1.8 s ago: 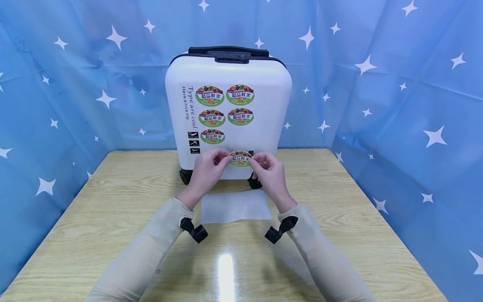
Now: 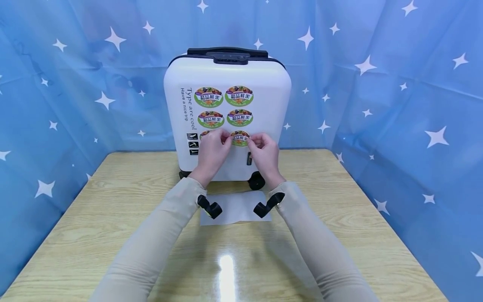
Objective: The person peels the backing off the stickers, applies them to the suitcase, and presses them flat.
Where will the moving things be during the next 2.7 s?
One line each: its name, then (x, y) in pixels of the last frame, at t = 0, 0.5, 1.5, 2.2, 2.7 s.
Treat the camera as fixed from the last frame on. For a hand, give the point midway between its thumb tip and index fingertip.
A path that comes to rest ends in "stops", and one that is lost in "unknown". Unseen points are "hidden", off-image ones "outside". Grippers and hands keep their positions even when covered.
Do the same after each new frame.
left hand: (238, 137) (237, 137) (232, 141) (238, 139) (238, 148)
right hand: (254, 140) (254, 139) (257, 145) (252, 143) (250, 151)

